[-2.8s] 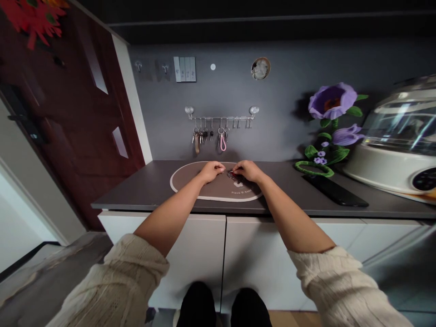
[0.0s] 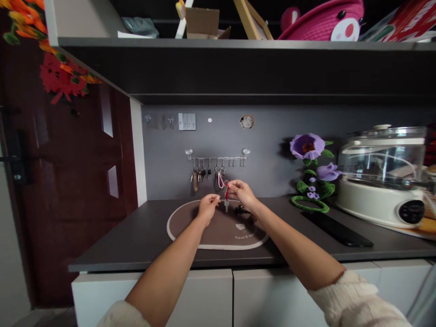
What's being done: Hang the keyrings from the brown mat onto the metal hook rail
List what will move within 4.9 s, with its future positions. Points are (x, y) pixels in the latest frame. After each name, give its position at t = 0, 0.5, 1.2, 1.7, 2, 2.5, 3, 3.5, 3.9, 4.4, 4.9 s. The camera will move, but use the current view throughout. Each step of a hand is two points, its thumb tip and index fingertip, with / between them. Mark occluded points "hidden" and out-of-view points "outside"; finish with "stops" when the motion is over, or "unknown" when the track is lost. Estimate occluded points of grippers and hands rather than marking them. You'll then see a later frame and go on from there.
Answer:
keyring with red tag: (227, 193) (230, 177) stops
left hand: (221, 196)/(221, 197) (222, 198)/(222, 199) (222, 199)/(223, 201) (221, 199)/(222, 201) (221, 199)/(222, 201) (222, 200)/(222, 201) (225, 205)/(225, 205) (226, 201)/(226, 198) stops
right hand: (228, 184)/(229, 186) (231, 170)/(231, 171) (231, 168)/(230, 167) (231, 168)/(231, 168) (230, 168)/(231, 169) (232, 172)/(231, 172) (235, 180)/(234, 179) (237, 202)/(237, 203) (235, 208)/(237, 209) (240, 215)/(236, 211) (235, 208)/(234, 208)

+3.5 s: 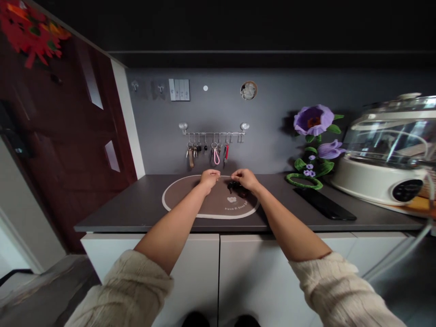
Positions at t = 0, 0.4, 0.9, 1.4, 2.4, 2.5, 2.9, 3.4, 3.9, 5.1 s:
black keys with brown strap: (236, 186) (236, 186) (234, 186) (235, 183) (233, 179) (233, 179) (225, 176) (226, 176) (226, 175) (235, 150)
left hand: (220, 176)/(221, 174) (219, 177)/(220, 177) (219, 178)/(219, 178) (219, 177)/(219, 176) (228, 173)/(229, 175) (229, 173)/(229, 175) (222, 167)/(222, 169) (223, 167)/(222, 169) (225, 166)/(224, 167) (218, 168)/(220, 172)
right hand: (231, 177)/(232, 178) (230, 183)/(231, 184) (234, 189)/(230, 185) (230, 183)/(228, 182) (231, 167)/(232, 167) (232, 167)/(233, 167) (230, 174)/(229, 169) (229, 169)/(228, 167) (229, 170)/(228, 171) (238, 145)/(237, 144)

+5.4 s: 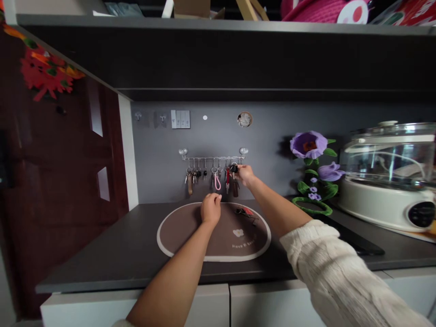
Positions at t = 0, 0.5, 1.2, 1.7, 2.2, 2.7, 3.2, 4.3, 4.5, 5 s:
keyring with black and silver keys: (250, 217) (250, 217) (250, 217) (250, 217) (250, 217) (239, 214) (239, 211) (237, 211) (236, 210) (234, 205)
left hand: (219, 196)/(221, 200) (219, 196)/(220, 200) (221, 197)/(222, 200) (225, 200)/(225, 203) (225, 202)/(225, 205) (224, 201)/(225, 204) (224, 202)/(225, 204) (234, 205)/(234, 205) (233, 203)/(233, 203) (231, 198)/(230, 199)
right hand: (236, 169)/(235, 166) (236, 169)/(234, 168) (235, 173)/(235, 173) (240, 184)/(239, 183) (238, 205)/(236, 202) (240, 214)/(233, 214) (238, 210)/(231, 204) (234, 201)/(236, 194) (235, 200)/(235, 194) (234, 199)/(234, 199)

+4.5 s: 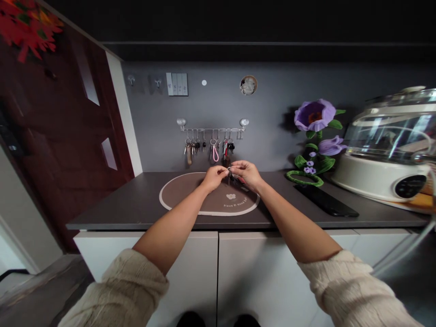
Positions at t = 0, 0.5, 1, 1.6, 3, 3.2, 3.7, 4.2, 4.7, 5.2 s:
keyring with black and silver keys: (230, 175) (229, 171) (231, 167) (238, 147) stops
right hand: (231, 169)/(233, 165) (230, 168)/(230, 169) (234, 164)/(236, 166) (240, 144)/(241, 143) (240, 146)/(241, 146) (240, 146)/(241, 146) (242, 155)/(242, 153) (238, 176)/(238, 179) (239, 177)/(238, 180) (234, 173)/(236, 175)

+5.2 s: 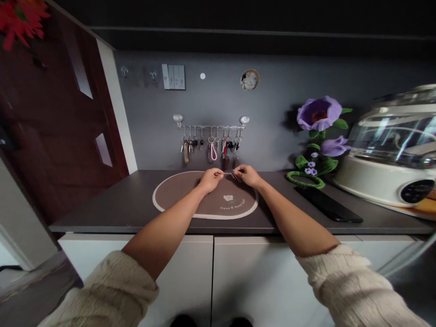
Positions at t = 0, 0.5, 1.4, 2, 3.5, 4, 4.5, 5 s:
key with small orange-red fob: (236, 174) (236, 171) (247, 145) (245, 144) (240, 144) (240, 144) hidden hidden
key bunch with tan fob: (187, 150) (187, 150) (187, 150) (187, 150) (187, 150) (187, 150) (195, 145) (194, 142)
left hand: (223, 175)/(225, 175) (224, 175)/(226, 174) (225, 175)/(227, 175) (224, 174)/(225, 174) (199, 197)/(181, 161) (190, 162)/(175, 146) (205, 145)/(193, 141) (204, 139)/(193, 138)
right hand: (232, 172)/(235, 175) (237, 163)/(237, 166) (247, 136)/(245, 140) (244, 138)/(245, 140) (219, 189)/(231, 161) (235, 160)/(246, 145) (223, 147)/(244, 139) (229, 142)/(244, 138)

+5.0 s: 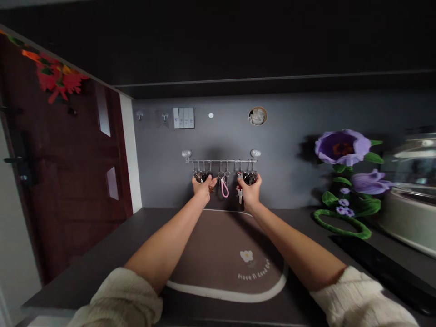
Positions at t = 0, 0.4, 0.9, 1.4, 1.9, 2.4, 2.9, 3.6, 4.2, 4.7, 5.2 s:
keyring with red tag: (240, 188) (241, 178) (239, 210) (234, 231) (234, 231) (234, 231) hidden hidden hidden hidden hidden
black keys with brown strap: (246, 180) (249, 167) (250, 223) (247, 240) stops
keyring with black and silver keys: (251, 178) (254, 166) (245, 200) (245, 229) (245, 229) (245, 229) hidden hidden hidden hidden hidden
keyring with pink loop: (224, 186) (224, 186) (224, 186) (224, 186) (221, 185) (212, 190) (225, 249) stops
key bunch with tan fob: (202, 178) (199, 166) (200, 204) (194, 232) (194, 232) (194, 234) (194, 234) (194, 234) (194, 234) (194, 234) (190, 232)
left hand: (212, 175)/(200, 174) (207, 165)/(201, 163) (208, 207)/(207, 205) (199, 220)/(190, 231) (200, 219)/(196, 230) (196, 220)/(192, 229) (192, 212)/(189, 211) (178, 198)/(178, 225) (189, 199)/(189, 201) (197, 217)/(197, 218) (194, 220)/(197, 222)
right hand: (240, 178)/(256, 173) (243, 164)/(257, 159) (234, 204)/(240, 199) (220, 203)/(232, 201) (219, 177)/(223, 177) (210, 182)/(213, 186) (206, 212)/(217, 214) (247, 196)/(247, 224) (204, 200)/(206, 204) (205, 213)/(202, 212) (207, 218)/(203, 216)

